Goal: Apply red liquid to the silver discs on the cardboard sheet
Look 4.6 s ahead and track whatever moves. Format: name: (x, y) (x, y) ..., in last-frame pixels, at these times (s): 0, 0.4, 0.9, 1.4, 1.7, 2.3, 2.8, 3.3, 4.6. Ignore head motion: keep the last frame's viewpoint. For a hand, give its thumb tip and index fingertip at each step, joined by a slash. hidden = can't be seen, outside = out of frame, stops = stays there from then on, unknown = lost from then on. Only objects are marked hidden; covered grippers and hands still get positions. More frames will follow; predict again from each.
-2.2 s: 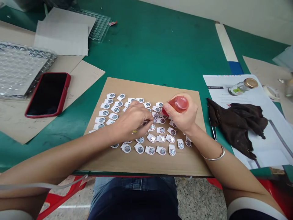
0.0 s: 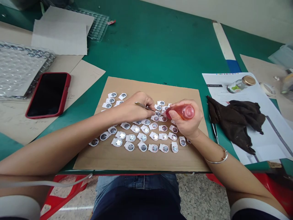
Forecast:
red squeeze bottle: (181, 112) (180, 113) (180, 113) (179, 113) (178, 113) (181, 110) (199, 90) (194, 93) (179, 97)
metal tweezers with yellow end: (146, 107) (146, 106) (146, 106) (146, 106) (146, 106) (146, 106) (140, 93) (146, 107) (151, 131)
left hand: (155, 114)/(154, 116) (154, 113)/(154, 115) (154, 114)/(154, 115) (154, 114)/(154, 115) (154, 114)/(154, 115) (153, 114)/(154, 115) (154, 99)/(152, 99) (155, 108)/(157, 109) (151, 117)/(153, 122)
right hand: (168, 113)/(177, 106) (167, 113)/(176, 107) (168, 113)/(177, 106) (167, 113)/(176, 107) (166, 113)/(175, 107) (172, 107)/(180, 102) (203, 79)/(197, 83) (190, 87)/(191, 87) (170, 95)/(177, 93)

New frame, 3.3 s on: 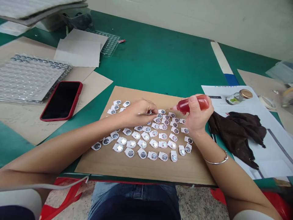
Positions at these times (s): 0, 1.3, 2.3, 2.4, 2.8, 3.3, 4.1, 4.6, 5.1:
red squeeze bottle: (192, 104) (179, 107) (176, 107) (176, 107) (176, 108) (176, 108) (178, 108) (178, 110) (179, 112)
metal tweezers with yellow end: (147, 114) (151, 138) (151, 140) (151, 140) (151, 140) (151, 140) (148, 124) (151, 118) (150, 112)
left hand: (156, 116)/(158, 117) (152, 125)/(154, 129) (153, 125)/(154, 129) (152, 125)/(154, 129) (153, 125)/(154, 128) (153, 125)/(154, 129) (155, 120)/(157, 124) (157, 117)/(156, 121) (156, 116)/(157, 119)
right hand: (189, 99)/(189, 99) (170, 104)/(176, 103) (166, 106)/(174, 103) (166, 106)/(174, 102) (167, 108)/(174, 103) (166, 106)/(173, 103) (168, 107)/(176, 103) (166, 110)/(175, 105) (167, 112)/(175, 107)

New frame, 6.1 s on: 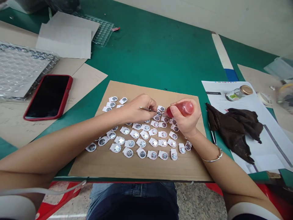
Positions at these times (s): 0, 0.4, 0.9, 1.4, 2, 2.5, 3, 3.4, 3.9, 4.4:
red squeeze bottle: (181, 109) (181, 110) (180, 110) (180, 110) (180, 110) (179, 111) (177, 111) (177, 111) (190, 105) (196, 85)
metal tweezers with yellow end: (149, 110) (149, 110) (149, 110) (149, 109) (149, 109) (149, 109) (149, 109) (149, 109) (148, 107) (150, 100)
left hand: (155, 115)/(157, 117) (155, 115)/(157, 117) (155, 115)/(157, 117) (154, 115)/(156, 117) (153, 114)/(155, 117) (153, 114)/(156, 117) (153, 114)/(156, 117) (153, 114)/(156, 117) (155, 113)/(156, 115) (162, 104)/(162, 106)
right hand: (169, 108)/(178, 104) (168, 109)/(178, 104) (169, 108)/(178, 105) (169, 108)/(177, 105) (169, 109)/(177, 106) (167, 110)/(176, 105) (166, 111)/(174, 105) (166, 111)/(174, 105) (187, 101)/(190, 99) (196, 76)/(191, 83)

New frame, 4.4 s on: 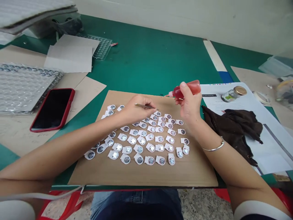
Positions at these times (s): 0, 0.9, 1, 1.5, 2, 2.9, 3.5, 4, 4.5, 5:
red squeeze bottle: (186, 90) (182, 96) (182, 96) (176, 99) (172, 101) (172, 101) (173, 100) (174, 102) (173, 103) (174, 104)
metal tweezers with yellow end: (145, 106) (147, 112) (147, 112) (149, 127) (149, 136) (149, 137) (148, 136) (148, 129) (147, 121) (147, 110)
left hand: (156, 110)/(156, 111) (156, 113)/(157, 114) (156, 113)/(156, 115) (153, 120)/(154, 125) (151, 121)/(152, 127) (151, 122)/(152, 127) (152, 121)/(152, 126) (151, 121)/(151, 125) (155, 118)/(155, 122) (154, 114)/(155, 117)
right hand: (184, 82)/(182, 88) (181, 88)/(178, 95) (182, 87)/(178, 95) (170, 95)/(172, 97) (163, 100)/(167, 101) (163, 99)/(168, 100) (164, 98)/(169, 98) (164, 101)/(170, 100) (163, 103)/(170, 101) (163, 106)/(170, 104)

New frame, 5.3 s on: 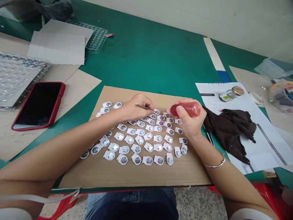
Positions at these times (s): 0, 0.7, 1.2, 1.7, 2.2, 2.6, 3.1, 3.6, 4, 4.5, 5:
red squeeze bottle: (185, 110) (178, 111) (178, 112) (178, 112) (177, 112) (177, 112) (176, 112) (174, 112) (175, 111) (209, 99) (213, 115)
metal tweezers with yellow end: (145, 107) (144, 106) (145, 107) (144, 107) (144, 106) (144, 106) (144, 106) (145, 105) (144, 106) (135, 82) (29, 136)
cardboard sheet with silver discs: (143, 133) (143, 133) (143, 133) (143, 133) (143, 133) (143, 133) (143, 133) (143, 133) (143, 133) (143, 133) (152, 139)
left hand: (153, 113)/(154, 114) (152, 112)/(153, 113) (152, 112)/(154, 113) (153, 112)/(154, 114) (153, 113)/(154, 113) (153, 112)/(154, 114) (153, 112)/(154, 114) (153, 113)/(154, 114) (153, 113)/(154, 114) (152, 96)/(149, 94) (68, 130)/(70, 128)
right hand: (176, 108)/(181, 104) (169, 111)/(174, 106) (168, 111)/(173, 106) (168, 111)/(173, 107) (167, 111)/(172, 107) (167, 111)/(172, 106) (166, 112)/(170, 107) (165, 111)/(169, 107) (166, 110)/(170, 106) (219, 89)/(203, 94) (219, 107)/(217, 108)

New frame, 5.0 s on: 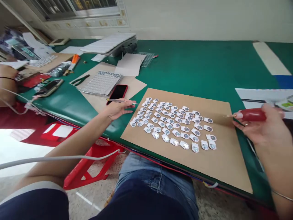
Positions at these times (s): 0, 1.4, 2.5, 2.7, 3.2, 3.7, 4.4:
red squeeze bottle: (254, 115) (216, 106) (188, 115) (187, 116) (186, 115) (188, 115) (189, 114)
metal tweezers with yellow end: (121, 101) (160, 133) (158, 153) stops
cardboard sheet with silver discs: (179, 126) (181, 114) stops
left hand: (134, 103)/(133, 103) (171, 132)/(174, 132) (171, 139)/(167, 141) stops
right hand: (262, 105)/(259, 107) (231, 95)/(212, 102) (179, 113)/(186, 112) (177, 114)/(184, 112) (177, 114)/(184, 112) (178, 113)/(185, 111) (179, 112)/(186, 111)

